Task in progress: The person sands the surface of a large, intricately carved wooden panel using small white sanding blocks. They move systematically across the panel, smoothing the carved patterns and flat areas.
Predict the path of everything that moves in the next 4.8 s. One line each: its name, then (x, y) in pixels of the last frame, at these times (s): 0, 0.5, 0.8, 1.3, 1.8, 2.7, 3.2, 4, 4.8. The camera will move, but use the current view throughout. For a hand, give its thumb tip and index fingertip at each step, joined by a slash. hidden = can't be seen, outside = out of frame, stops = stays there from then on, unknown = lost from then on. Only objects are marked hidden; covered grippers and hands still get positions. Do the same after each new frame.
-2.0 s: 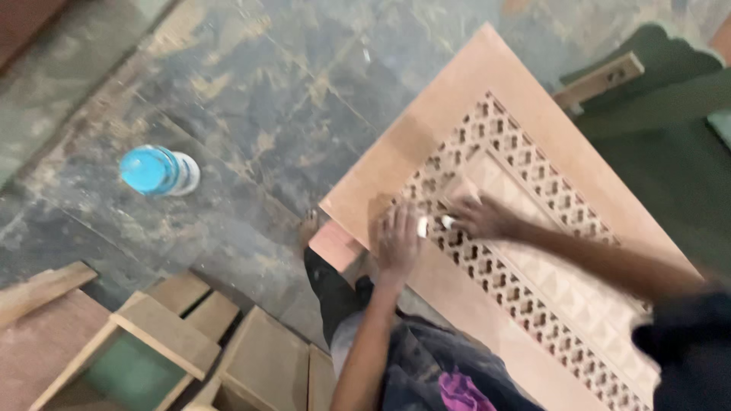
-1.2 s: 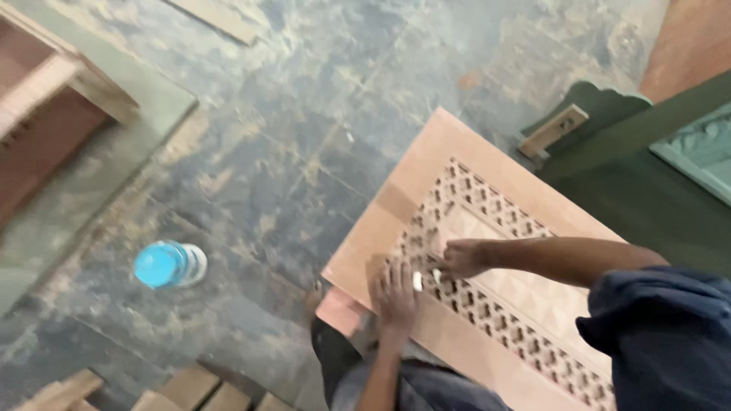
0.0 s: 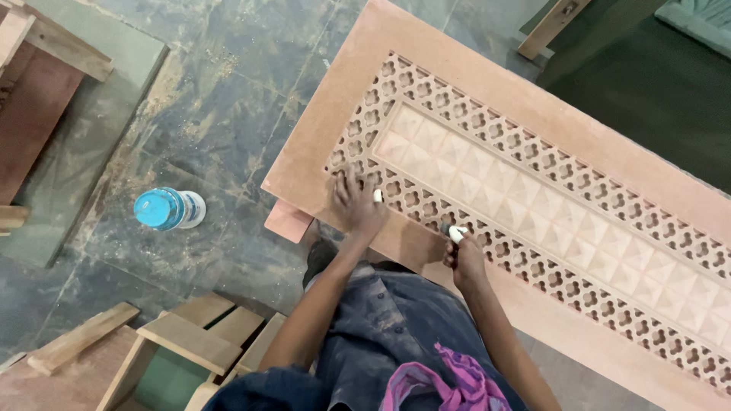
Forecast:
small folded gray sandpaper: (448, 225) (389, 178) (380, 167) (382, 184) (378, 177) (384, 193) (388, 193) (377, 195) (388, 192)
left hand: (376, 198)/(375, 177) (367, 200)/(367, 183) (362, 203)/(357, 187) (363, 198)/(363, 173) (364, 190)/(365, 172) (380, 173)/(392, 167) (387, 171)/(397, 163) (386, 170)/(396, 167) (376, 172)/(384, 175)
right hand: (458, 236)/(450, 231) (402, 195)/(395, 179) (383, 187)/(385, 180) (377, 197)/(380, 189) (374, 190)/(374, 185) (398, 194)/(390, 188) (406, 194)/(394, 184) (389, 198)/(387, 181) (401, 198)/(395, 191)

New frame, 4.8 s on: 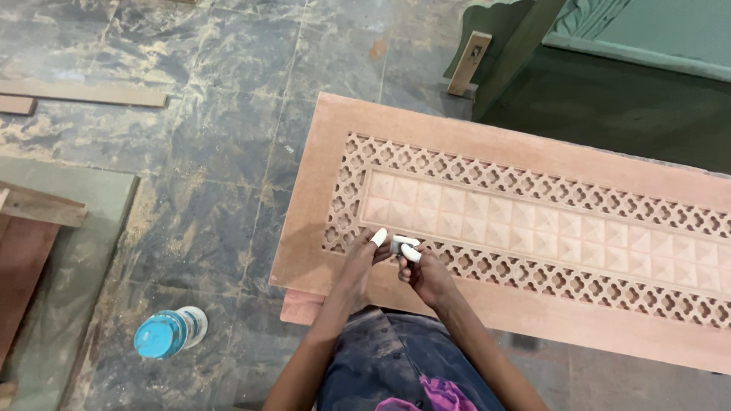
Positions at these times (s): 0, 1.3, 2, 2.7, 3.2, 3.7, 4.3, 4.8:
small folded gray sandpaper: (397, 248) (388, 240) (396, 232) (390, 246) (390, 250) (402, 255) (405, 246) (390, 244)
left hand: (381, 234)/(388, 234) (354, 243)/(343, 226) (358, 240)/(347, 224) (358, 236)/(349, 228) (361, 237)/(352, 230) (358, 239)/(350, 227) (357, 240)/(348, 226) (364, 238)/(349, 228)
right hand: (411, 249)/(403, 245) (405, 246)/(396, 244) (405, 235)/(401, 238) (397, 254)/(391, 250) (400, 252)/(395, 245) (415, 265)/(407, 261) (417, 245)/(405, 245) (395, 248)/(393, 245)

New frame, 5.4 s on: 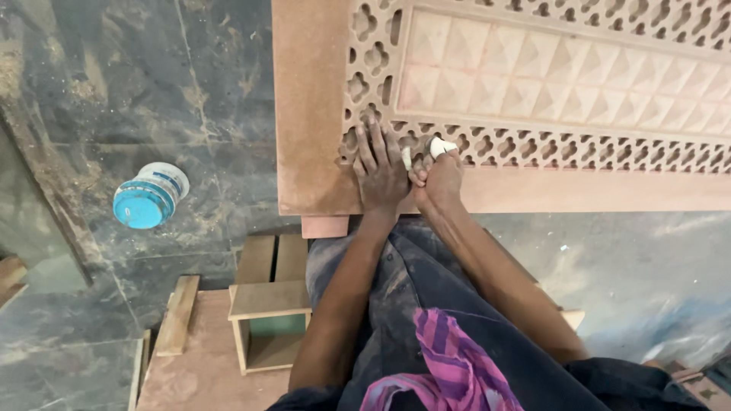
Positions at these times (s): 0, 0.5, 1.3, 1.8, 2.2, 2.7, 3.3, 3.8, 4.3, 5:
small folded gray sandpaper: (434, 144) (431, 148) (403, 149) (401, 137) (405, 138) (421, 126) (462, 169) (438, 160) (431, 154) (423, 167)
left hand: (402, 149)/(384, 127) (402, 149)/(379, 125) (395, 176)/(394, 149) (402, 183)/(396, 161) (396, 175)/(384, 156) (393, 167)/(391, 143) (392, 165)/(390, 147) (392, 168)/(390, 146) (421, 167)/(425, 142) (425, 165)/(431, 165)
right hand: (439, 150)/(435, 150) (436, 144)/(432, 146) (435, 150)/(418, 148) (427, 147)/(413, 143) (421, 148)/(408, 142) (431, 130)/(418, 136) (471, 177)/(463, 174) (445, 165)/(436, 156) (433, 158)/(426, 143) (426, 166)/(425, 156)

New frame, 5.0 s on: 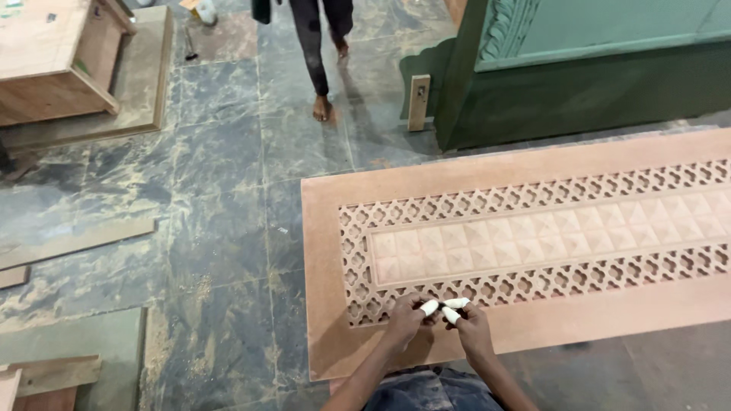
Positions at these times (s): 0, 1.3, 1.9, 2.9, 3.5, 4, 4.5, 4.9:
small folded gray sandpaper: (441, 311) (409, 301) (413, 308) (411, 317) (406, 313) (408, 314) (414, 318) (397, 308)
left hand: (432, 304)/(437, 303) (399, 307)/(407, 305) (403, 318)/(411, 312) (400, 319)/(410, 313) (400, 321)/(405, 314) (400, 322)/(401, 314) (398, 310)/(401, 302) (390, 312)/(394, 304)
right hand: (449, 312)/(446, 306) (458, 311)/(455, 312) (464, 305)/(463, 301) (460, 310)/(460, 301) (453, 311)/(453, 305) (452, 313)/(453, 307) (449, 309)/(446, 302) (449, 305)/(449, 303)

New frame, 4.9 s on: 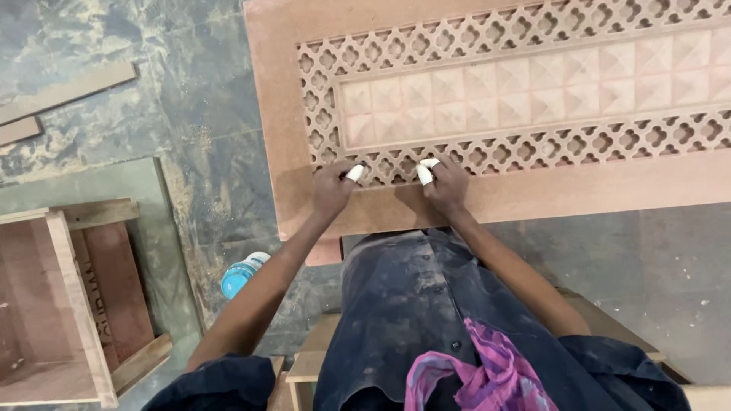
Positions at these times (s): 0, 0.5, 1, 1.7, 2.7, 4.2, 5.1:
small folded gray sandpaper: (362, 169) (384, 176) (365, 162) (380, 173) (386, 175) (383, 173) (402, 177)
left hand: (354, 174)/(359, 165) (365, 182)/(379, 174) (361, 168)/(360, 165) (377, 181)/(379, 171) (373, 180)/(385, 176) (376, 178)/(376, 181) (400, 184)/(401, 181)
right hand: (422, 166)/(424, 163) (423, 172)/(424, 168) (422, 172)/(422, 165) (421, 173)/(419, 165) (429, 177)/(430, 169) (428, 178)/(429, 169) (467, 173)/(472, 164)

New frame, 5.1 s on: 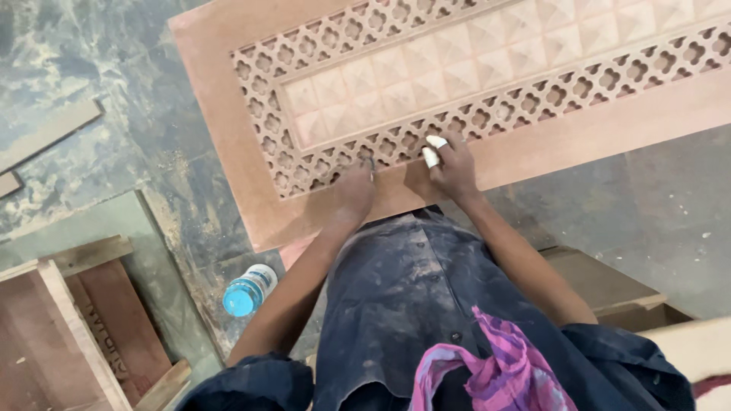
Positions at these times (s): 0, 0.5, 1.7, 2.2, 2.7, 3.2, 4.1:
small folded gray sandpaper: (369, 163) (367, 153) (355, 154) (361, 157) (365, 159) (363, 163) (360, 167)
left hand: (368, 171)/(369, 167) (368, 163)/(366, 155) (348, 161)/(357, 155) (344, 173)/(357, 158) (348, 170)/(363, 160) (353, 173)/(363, 161) (352, 168)/(359, 155)

